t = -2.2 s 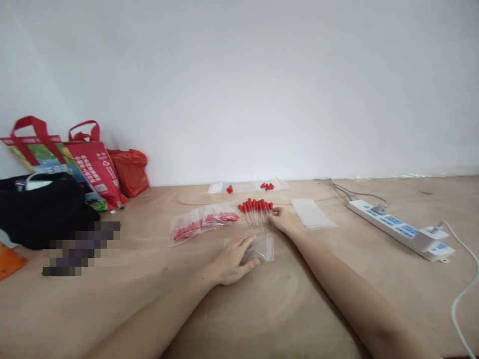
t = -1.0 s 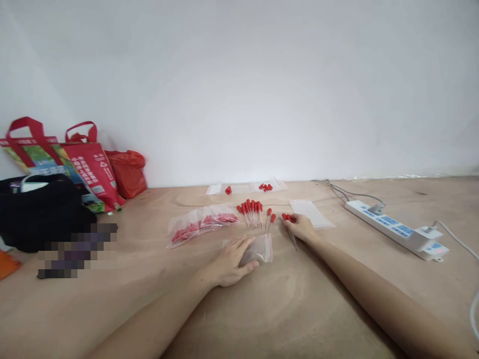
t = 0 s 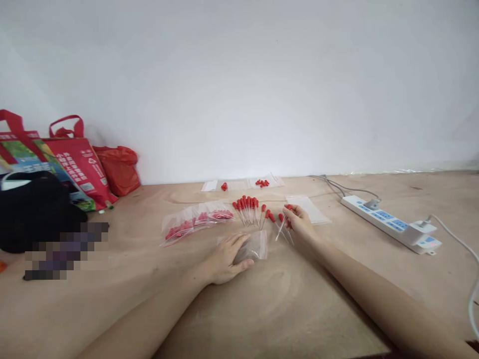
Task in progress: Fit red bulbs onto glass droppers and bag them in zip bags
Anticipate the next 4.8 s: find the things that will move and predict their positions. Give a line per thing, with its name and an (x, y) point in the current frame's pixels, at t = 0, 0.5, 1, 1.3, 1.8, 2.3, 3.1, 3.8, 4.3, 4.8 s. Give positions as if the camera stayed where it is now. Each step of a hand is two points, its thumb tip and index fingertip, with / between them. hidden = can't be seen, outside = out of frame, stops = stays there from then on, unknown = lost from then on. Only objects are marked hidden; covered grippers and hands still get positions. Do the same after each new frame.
glass dropper with red bulb: (284, 219) (267, 230) (253, 243) (248, 248) (246, 242) (249, 243) hidden hidden hidden hidden
glass dropper with red bulb: (285, 227) (285, 227) (285, 227) (285, 227) (281, 218) (291, 210) (258, 237) hidden hidden hidden
glass dropper with red bulb: (275, 222) (275, 222) (275, 222) (275, 222) (275, 222) (275, 222) (275, 222) (274, 220) (284, 221) (283, 217)
left hand: (251, 263)/(251, 237) (251, 262)/(251, 237) (250, 260)/(249, 231) (246, 251)/(248, 229) (239, 253)/(244, 241) (242, 257)/(245, 239) (242, 255)/(245, 237) (243, 255)/(246, 238) (237, 259)/(244, 239) (239, 259)/(244, 237)
right hand: (283, 207)/(285, 209) (271, 219)/(274, 216) (257, 243)/(261, 238) (264, 236)/(264, 242) (280, 220)/(284, 216) (288, 205)/(293, 197) (258, 245)/(262, 242) (267, 226)/(269, 232) (274, 214)/(275, 213) (284, 212)/(289, 210)

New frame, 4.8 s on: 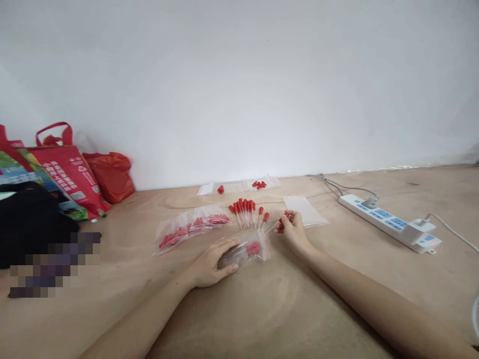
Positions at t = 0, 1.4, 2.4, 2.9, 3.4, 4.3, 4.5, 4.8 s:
glass dropper with red bulb: (264, 221) (264, 221) (273, 228) (256, 240) hidden hidden hidden hidden
glass dropper with red bulb: (259, 216) (259, 216) (259, 216) (259, 216) (259, 216) (278, 226) stops
right hand: (281, 215)/(286, 213) (268, 217)/(271, 219) (277, 220)/(284, 216) (258, 241)/(260, 241) (264, 215)/(267, 214) (279, 219)/(286, 214) (280, 219)/(288, 216) (281, 222)/(289, 218)

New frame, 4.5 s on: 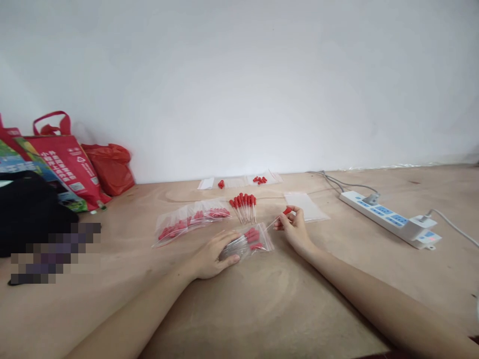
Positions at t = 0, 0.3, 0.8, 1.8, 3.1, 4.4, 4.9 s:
clear zip bag: (249, 242) (249, 241) (249, 241) (251, 241) (280, 209) stops
clear zip bag: hidden hidden hidden hidden hidden (219, 266) (229, 266)
clear zip bag: hidden hidden hidden hidden hidden (252, 242) (283, 212)
right hand: (280, 213)/(288, 210) (281, 215)/(289, 212) (277, 219)/(283, 217) (266, 231)/(273, 237) (308, 213)/(317, 210) (257, 236)/(263, 217) (288, 202)/(290, 204)

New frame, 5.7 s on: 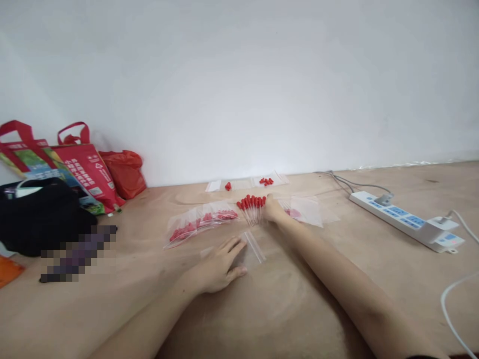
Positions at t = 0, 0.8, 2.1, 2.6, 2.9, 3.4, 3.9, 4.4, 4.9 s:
clear zip bag: (243, 251) (253, 251) (255, 246) stops
glass dropper with red bulb: hidden (280, 225) (259, 247) (256, 249) (255, 250) (256, 250) (256, 249) hidden hidden
glass dropper with red bulb: hidden hidden hidden hidden hidden (283, 208) (267, 232) hidden hidden
left hand: (246, 270)/(246, 243) (250, 266)/(257, 240) (246, 259)/(252, 246) (245, 259)/(252, 246) (243, 259)/(252, 248) (244, 259)/(251, 246) (245, 258)/(250, 240) (245, 258)/(252, 243) (244, 260)/(251, 246)

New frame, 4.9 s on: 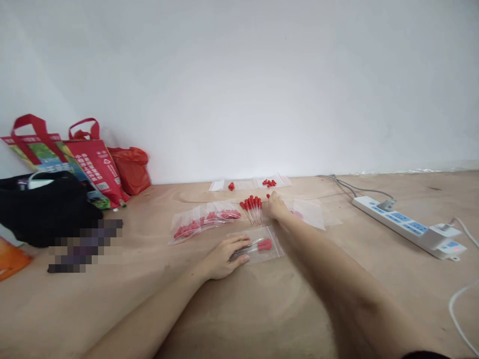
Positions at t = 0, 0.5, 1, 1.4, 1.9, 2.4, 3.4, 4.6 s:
glass dropper with red bulb: (269, 202) (294, 216) (268, 233) (262, 241) hidden hidden hidden hidden
glass dropper with red bulb: hidden hidden hidden hidden (261, 208) (263, 204) (271, 233) hidden
right hand: (270, 205)/(271, 196) (294, 215)/(304, 203) (274, 228)/(276, 227) (266, 239)/(269, 240) (262, 209)/(264, 206) (262, 206)/(263, 198) (274, 232)/(277, 228) unknown

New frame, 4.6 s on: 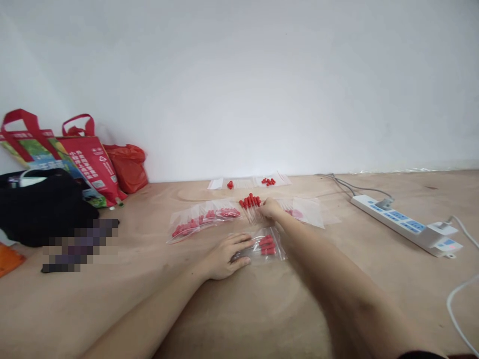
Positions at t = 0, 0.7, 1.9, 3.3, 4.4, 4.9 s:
clear zip bag: (310, 212) (310, 212) (310, 212) (310, 212) (279, 220) (278, 221)
glass dropper with red bulb: hidden (293, 219) (270, 233) hidden hidden hidden
left hand: (249, 261)/(258, 243) (250, 259)/(257, 242) (249, 260)/(256, 238) (249, 259)/(256, 240) (249, 245)/(248, 236) (256, 247)/(246, 245)

